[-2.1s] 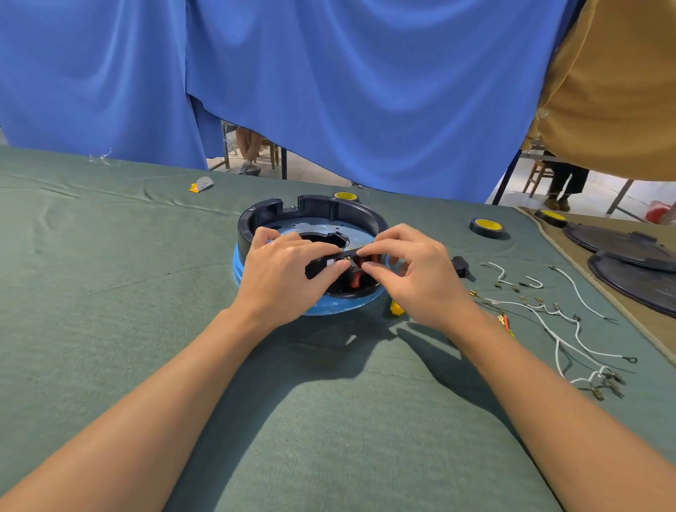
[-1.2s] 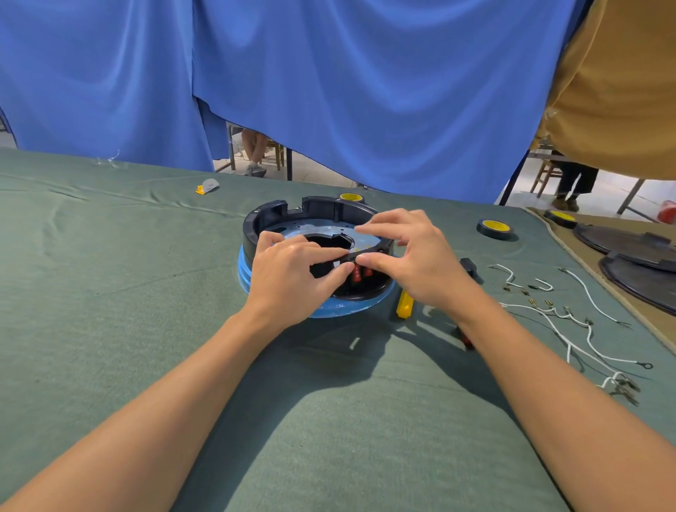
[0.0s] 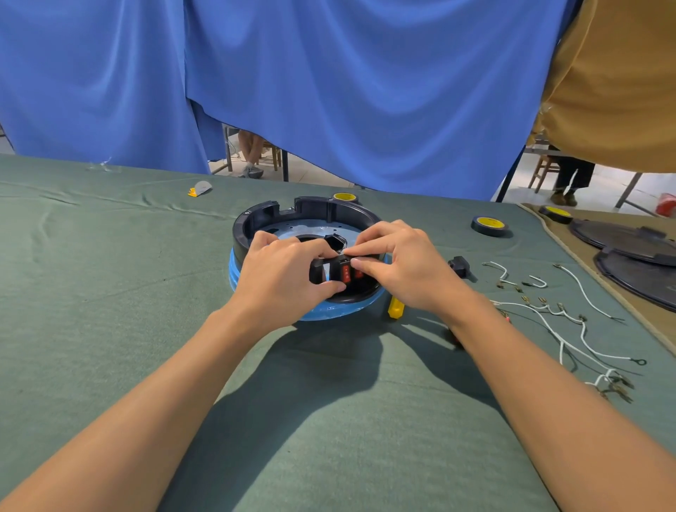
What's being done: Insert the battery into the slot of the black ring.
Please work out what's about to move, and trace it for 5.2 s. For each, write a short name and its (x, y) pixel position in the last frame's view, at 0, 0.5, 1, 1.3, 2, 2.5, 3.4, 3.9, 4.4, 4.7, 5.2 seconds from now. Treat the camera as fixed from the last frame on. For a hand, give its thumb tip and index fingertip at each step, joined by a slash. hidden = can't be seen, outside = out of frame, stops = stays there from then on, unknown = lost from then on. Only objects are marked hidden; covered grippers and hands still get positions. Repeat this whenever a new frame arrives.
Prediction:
red and black rocker switch: (452, 338) (452, 338) (452, 338) (452, 338) (408, 288) (390, 276) (357, 271) (333, 275) stops
left hand: (345, 273)/(335, 245) (350, 268)/(337, 247) (339, 250)/(329, 250) (343, 254)/(327, 257) (417, 304)/(390, 270) (395, 286)/(373, 261) (294, 243)/(291, 269) (295, 243)/(293, 267) stops
right hand: (350, 255)/(340, 246) (347, 251)/(341, 245) (397, 234)/(389, 234) (429, 288)/(431, 291) (405, 268)/(399, 256) (408, 260)/(392, 250) (355, 281)/(363, 267) (330, 285)/(333, 273) (326, 278)/(328, 266) (338, 267)/(328, 262) (329, 258)/(331, 236)

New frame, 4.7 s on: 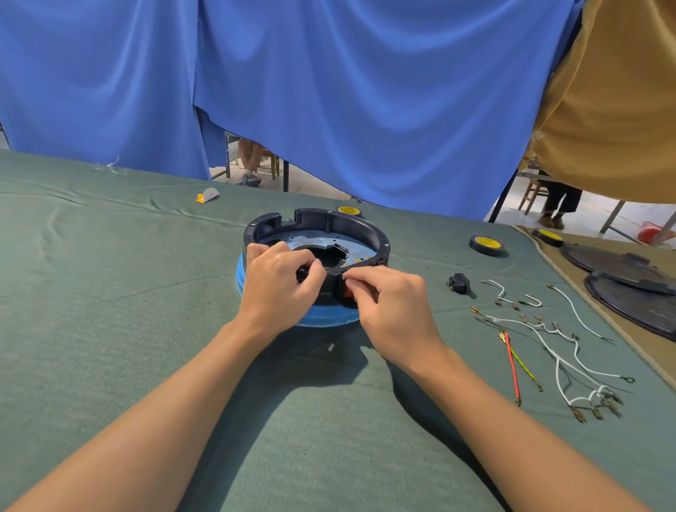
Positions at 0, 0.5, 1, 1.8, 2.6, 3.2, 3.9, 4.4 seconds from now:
small black socket block: (458, 283) (458, 283) (458, 283) (458, 283) (454, 283) (450, 283) (419, 283) (434, 281)
yellow-handled screwdriver: (408, 313) (408, 313) (408, 313) (408, 313) (408, 313) (408, 313) (408, 313) (429, 308)
left hand: (314, 255)/(308, 279) (315, 255)/(311, 280) (339, 263)/(322, 278) (346, 284)/(328, 252) (348, 268)/(347, 267) (340, 267)/(341, 267) (338, 260)/(331, 255) (350, 281)/(352, 263)
right hand: (351, 278)/(341, 274) (343, 270)/(344, 249) (341, 265)/(339, 258) (350, 265)/(343, 257) (435, 260)/(430, 253) (449, 286)/(444, 276) (404, 283)/(411, 279) (435, 289)/(426, 276)

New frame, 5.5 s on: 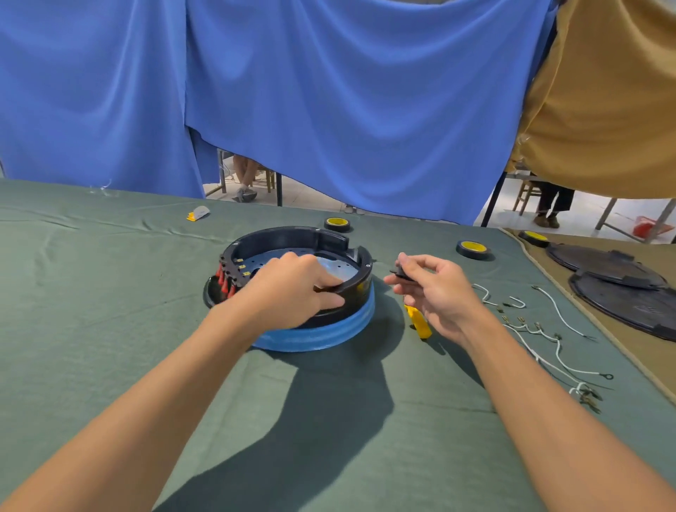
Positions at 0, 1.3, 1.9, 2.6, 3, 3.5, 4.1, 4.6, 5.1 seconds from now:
small black socket block: (402, 272) (396, 265) (363, 247) (358, 258) (360, 259) (361, 260) (363, 260) stops
left hand: (342, 293)/(347, 293) (358, 284)/(335, 302) (363, 252)/(364, 243) (337, 256)/(359, 258) (351, 253)/(360, 251) (360, 259)/(365, 256) (361, 258)/(366, 252) (364, 261)/(369, 234) (360, 260)/(369, 249)
right hand: (398, 258)/(395, 269) (390, 260)/(395, 248) (371, 241)/(361, 240) (364, 249)/(364, 254) (363, 249)/(365, 255) (362, 251)/(365, 254) (363, 254)/(364, 255) (378, 241)/(376, 249) (380, 242)/(375, 249)

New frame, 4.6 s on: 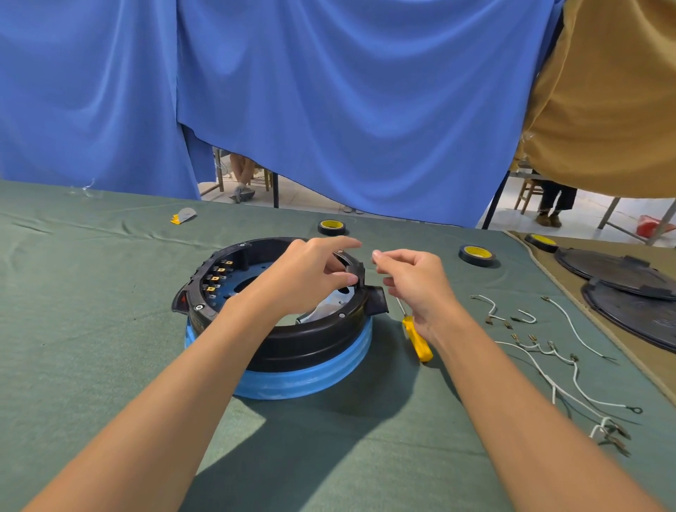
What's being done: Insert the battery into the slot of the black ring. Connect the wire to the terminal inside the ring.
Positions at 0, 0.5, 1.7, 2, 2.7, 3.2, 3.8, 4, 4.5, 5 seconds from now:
branched white wire with terminals: (551, 382) (551, 382) (551, 382) (551, 382) (551, 382) (551, 382) (551, 382) (551, 382) (567, 413) (467, 290)
left hand: (356, 274)/(363, 243) (353, 273)/(363, 259) (348, 270)/(355, 264) (362, 269)/(343, 285) (374, 286)/(353, 289) (353, 310)/(347, 315) (358, 309)/(348, 312) (355, 308)/(347, 319) (355, 331)/(357, 293) (381, 281)/(382, 288)
right hand: (372, 251)/(370, 259) (375, 251)/(370, 259) (356, 275)/(365, 273) (363, 270)/(366, 281) (484, 318)/(479, 322) (498, 319)/(482, 305) (503, 335)/(495, 321) (516, 359)/(512, 351) (541, 393)/(534, 397) (453, 284)/(450, 289)

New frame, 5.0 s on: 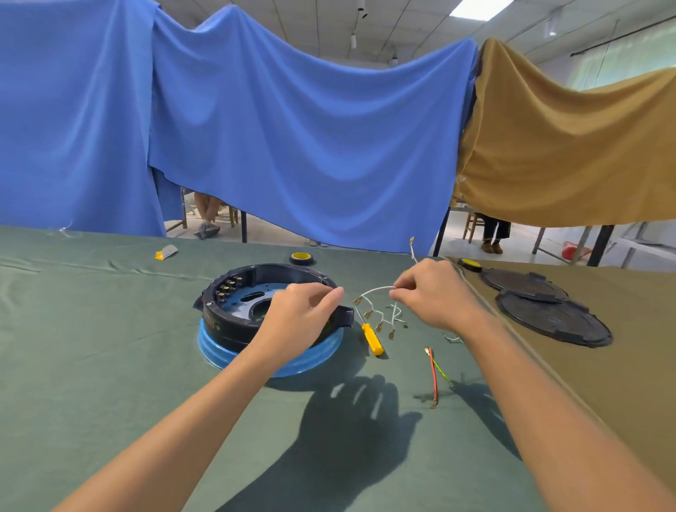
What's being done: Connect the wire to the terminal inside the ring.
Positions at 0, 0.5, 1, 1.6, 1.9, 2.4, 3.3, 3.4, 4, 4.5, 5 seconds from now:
black ring housing with blue base: (271, 318) (271, 318) (271, 318) (280, 331) (284, 332) stops
branched white wire with terminals: (392, 288) (302, 258) (279, 250) (253, 280) (252, 296) (269, 308) (262, 307) stops
left hand: (340, 290)/(342, 296) (293, 250)/(292, 254) (265, 236)/(266, 240) (231, 274)/(232, 272) (223, 286)/(229, 272) (226, 279)/(227, 273) stops
right hand: (390, 290)/(389, 295) (305, 238)/(311, 262) (252, 219)/(253, 220) (246, 260)/(240, 257) (258, 280)/(246, 282) (251, 292)/(248, 296) (251, 292)/(241, 289) (251, 293)/(244, 290) (248, 288)/(252, 288) (253, 283)/(250, 284) (253, 286)/(246, 283)

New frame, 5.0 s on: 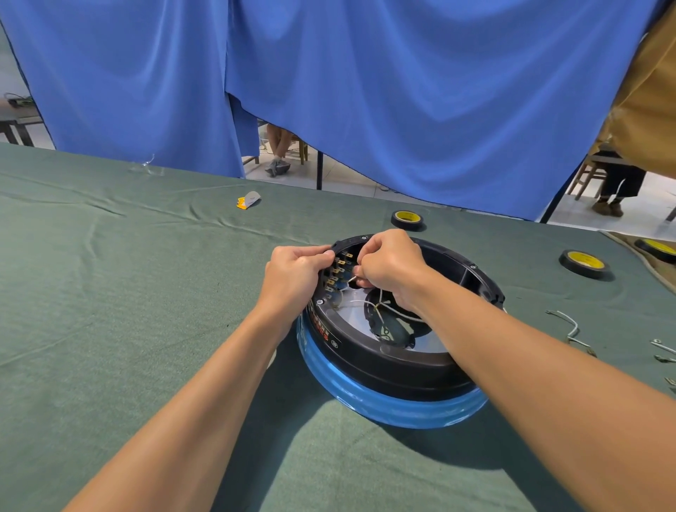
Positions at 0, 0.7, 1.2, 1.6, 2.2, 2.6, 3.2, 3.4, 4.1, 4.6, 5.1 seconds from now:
branched white wire with terminals: (377, 304) (379, 302) (371, 302) (362, 300) (359, 298) (352, 298) (350, 296) (356, 297) (352, 299) stops
right hand: (362, 265)/(355, 260) (359, 265)/(356, 254) (347, 282)/(340, 278) (344, 285)/(343, 278) (350, 274)/(345, 274) (351, 272)/(348, 270) (353, 272)/(344, 268) (355, 269)/(345, 268) (333, 288)/(339, 258) (336, 286)/(336, 275) (337, 281)/(335, 264)

